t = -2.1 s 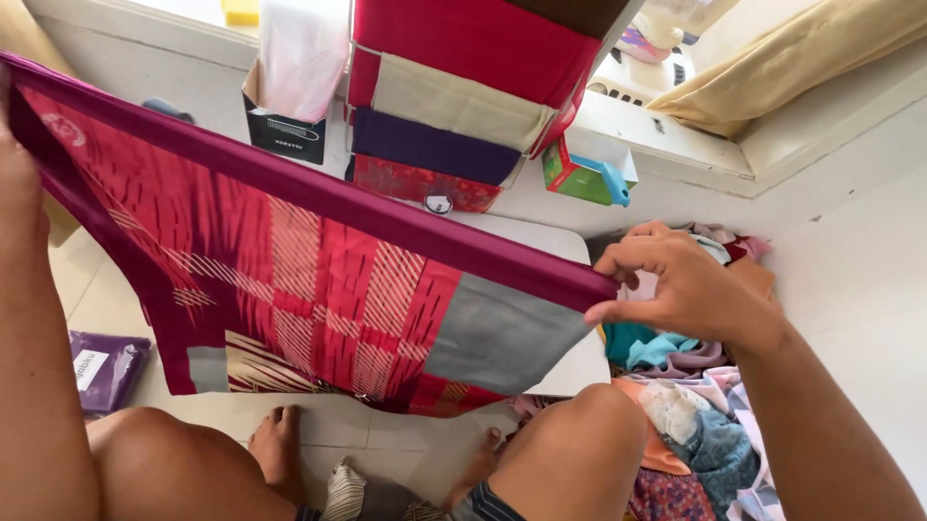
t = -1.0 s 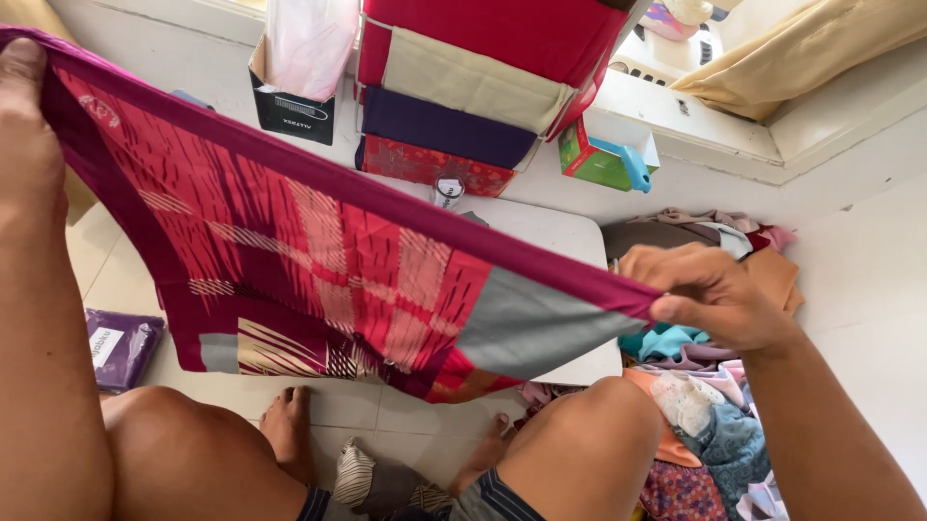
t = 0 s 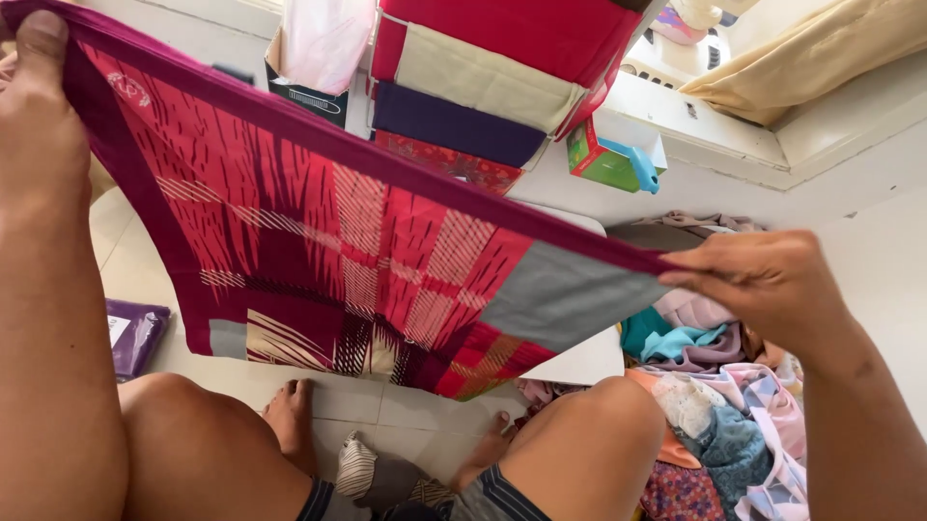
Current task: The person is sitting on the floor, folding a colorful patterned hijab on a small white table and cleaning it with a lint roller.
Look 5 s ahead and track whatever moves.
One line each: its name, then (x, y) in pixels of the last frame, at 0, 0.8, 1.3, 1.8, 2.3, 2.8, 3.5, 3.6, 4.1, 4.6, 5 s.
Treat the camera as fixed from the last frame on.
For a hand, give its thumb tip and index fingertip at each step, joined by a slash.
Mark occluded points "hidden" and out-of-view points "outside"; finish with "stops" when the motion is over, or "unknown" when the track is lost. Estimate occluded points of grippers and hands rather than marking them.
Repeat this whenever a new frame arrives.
red and magenta patterned hijab: (355, 246) (393, 309) (405, 283) (457, 309) (390, 294) (353, 296) (421, 319) (421, 314) (436, 304) (436, 306) (444, 297)
bundle of paisley, striped and green scarves: hidden (432, 240) (432, 240) (432, 240) (453, 263) (606, 308) (776, 271) stops
left hand: (31, 30)/(76, 48) (115, 214)/(132, 215) (128, 86)/(124, 78) (478, 312)/(468, 312) (326, 256)/(332, 262) (357, 242)/(359, 251) (468, 270)/(469, 261) (459, 274)/(460, 266) (458, 282)/(456, 279) (454, 285)/(455, 282) (457, 267)/(463, 261)
right hand: (675, 288)/(664, 263) (703, 388)/(655, 341) (742, 256)/(733, 237) (460, 306)/(468, 295) (439, 293)/(484, 237) (648, 291)/(640, 276) (490, 261)/(501, 221) (487, 267)/(496, 235) (482, 277)/(520, 226) (480, 285)/(492, 269) (513, 285)/(514, 277)

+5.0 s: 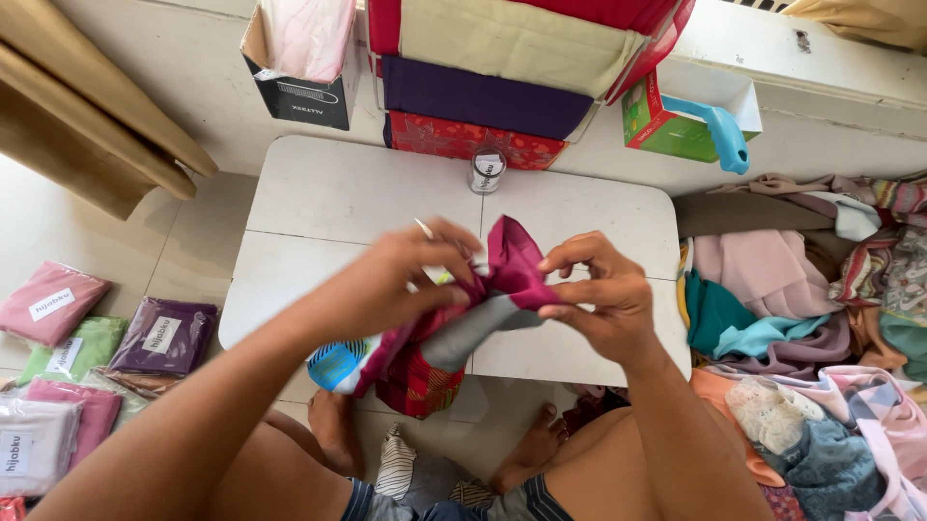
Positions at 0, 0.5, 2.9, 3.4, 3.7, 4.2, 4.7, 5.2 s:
red and magenta patterned hijab: (449, 330) (267, 344) (388, 420) (412, 378) (424, 354) (444, 318) (433, 356) (425, 325)
left hand: (463, 294)/(471, 286) outside (122, 266)/(142, 251) unknown
right hand: (536, 311)/(539, 299) (628, 408)/(626, 394) (856, 386)/(819, 368) unknown

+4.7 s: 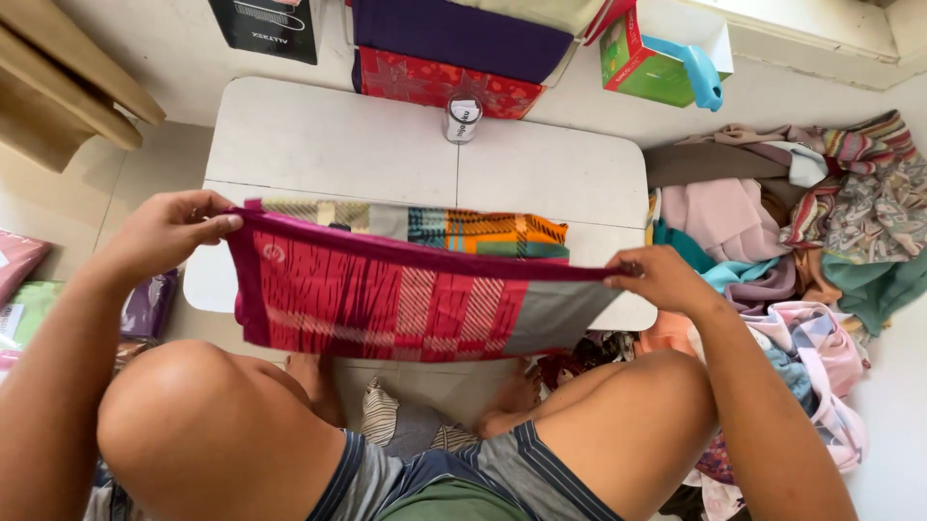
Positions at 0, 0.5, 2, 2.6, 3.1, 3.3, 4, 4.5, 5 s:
red and magenta patterned hijab: (413, 289) (401, 276) (438, 212) (431, 217) stops
blue lint roller: (698, 71) (698, 71) (698, 71) (698, 71) (690, 37) (688, 32) (549, 191) (553, 224) (557, 263)
left hand: (231, 225)/(235, 227) (255, 220)/(253, 211) (356, 225)/(352, 189) (303, 217)/(301, 182) (374, 179)/(379, 148) (367, 220)/(373, 194) (317, 272)/(325, 269) (313, 273)/(315, 259) (310, 272)/(306, 256)
right hand: (612, 283)/(610, 276) (555, 236)/(552, 228) (556, 236)/(554, 195) (579, 211)/(577, 170) (695, 50)/(753, 3) (712, 54)/(744, 19) (572, 222)/(574, 196) (582, 225)/(580, 216) (583, 259)/(590, 268)

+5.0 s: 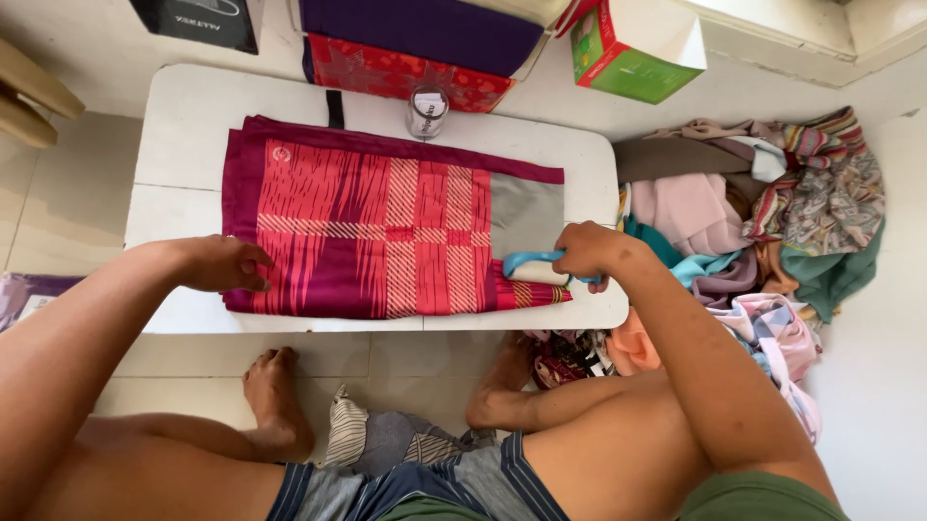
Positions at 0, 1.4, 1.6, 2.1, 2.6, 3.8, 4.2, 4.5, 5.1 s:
blue lint roller: (539, 268) (494, 259) (457, 264) (370, 276) (246, 262) (270, 164) (317, 150) (228, 155) (483, 180)
left hand: (267, 287)/(263, 268) (252, 293)/(248, 287) (248, 286)/(241, 280) (239, 270)/(238, 259) (215, 240)/(228, 228) (246, 290)/(251, 274) (262, 294)/(263, 275) (262, 285)/(251, 251) (250, 290)/(248, 280)
right hand: (567, 264)/(573, 272) (538, 259)/(509, 243) (496, 268)/(468, 253) (411, 285)/(383, 268) (296, 269)/(267, 253) (318, 170)/(291, 157) (356, 145)/(329, 136) (273, 147)/(241, 141) (527, 184)/(511, 175)

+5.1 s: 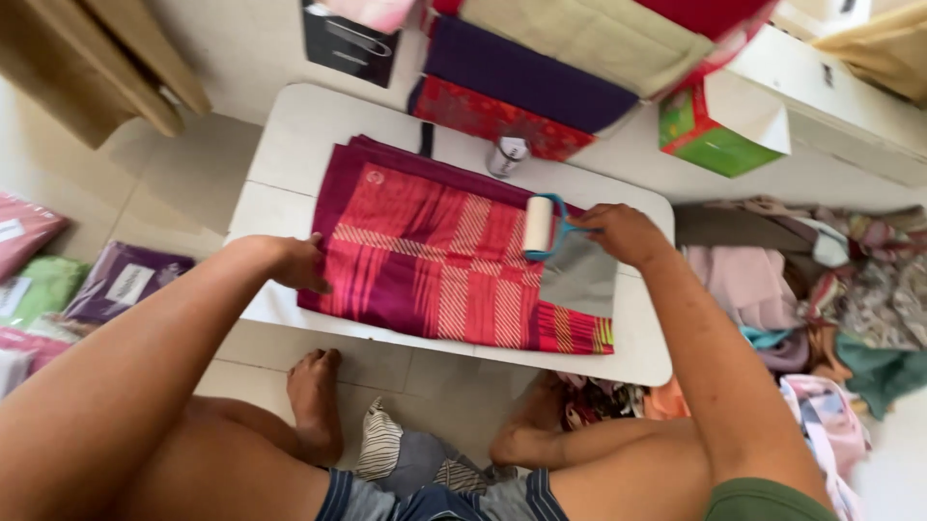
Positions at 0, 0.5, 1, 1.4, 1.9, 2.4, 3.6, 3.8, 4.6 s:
blue lint roller: (546, 227) (605, 290) (597, 239) (587, 287) (576, 328) (567, 314) (316, 280) (378, 288) (586, 286)
left hand: (318, 293)/(313, 283) (331, 265)/(334, 238) (326, 280)/(333, 247) (330, 278)/(334, 246) (330, 281)/(330, 275) (317, 309)/(322, 292) (312, 253)/(314, 240) (320, 291)/(329, 251) (320, 276)/(321, 263)
right hand: (589, 239)/(573, 227) (634, 307)/(634, 291) (612, 268)/(621, 263) (608, 307)/(615, 301) (599, 353)/(611, 353) (615, 326)/(597, 306) (364, 296)/(339, 274) (428, 313)/(406, 287) (629, 306)/(611, 282)

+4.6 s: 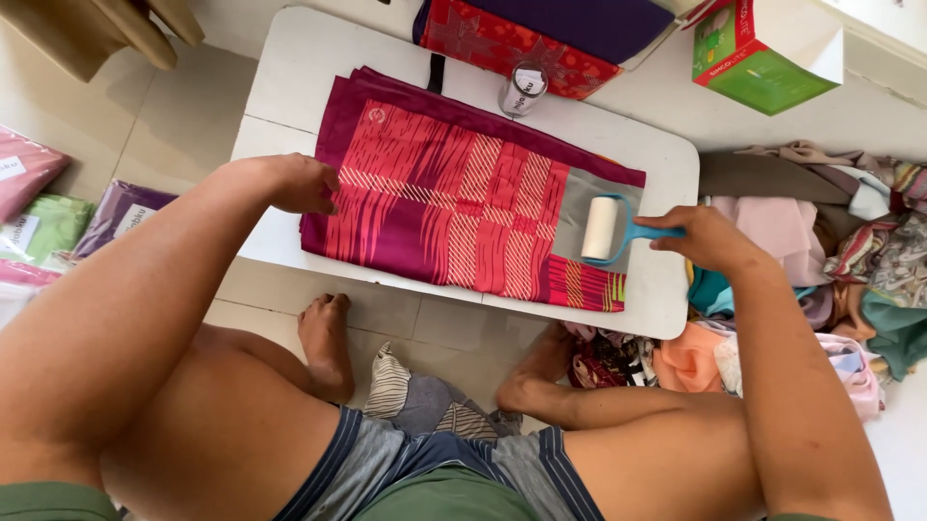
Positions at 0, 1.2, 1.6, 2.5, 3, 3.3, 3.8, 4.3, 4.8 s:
blue lint roller: (610, 230) (487, 184) (653, 220) (337, 101) (375, 105) (380, 114) (618, 198) (609, 240) (623, 192)
left hand: (330, 209)/(332, 196) (303, 220)/(317, 208) (301, 209)/(309, 213) (335, 212)/(345, 191) (350, 226)/(359, 191) (354, 239)/(360, 204) (349, 224)/(346, 199) (347, 219)/(344, 198) (341, 218)/(340, 200)
right hand: (655, 252)/(638, 226) (532, 197)/(515, 176) (697, 232)/(676, 210) (378, 109)/(358, 90) (414, 116)/(392, 94) (429, 142)/(403, 105) (662, 216)/(644, 195) (635, 250)/(640, 257) (643, 222)/(653, 209)

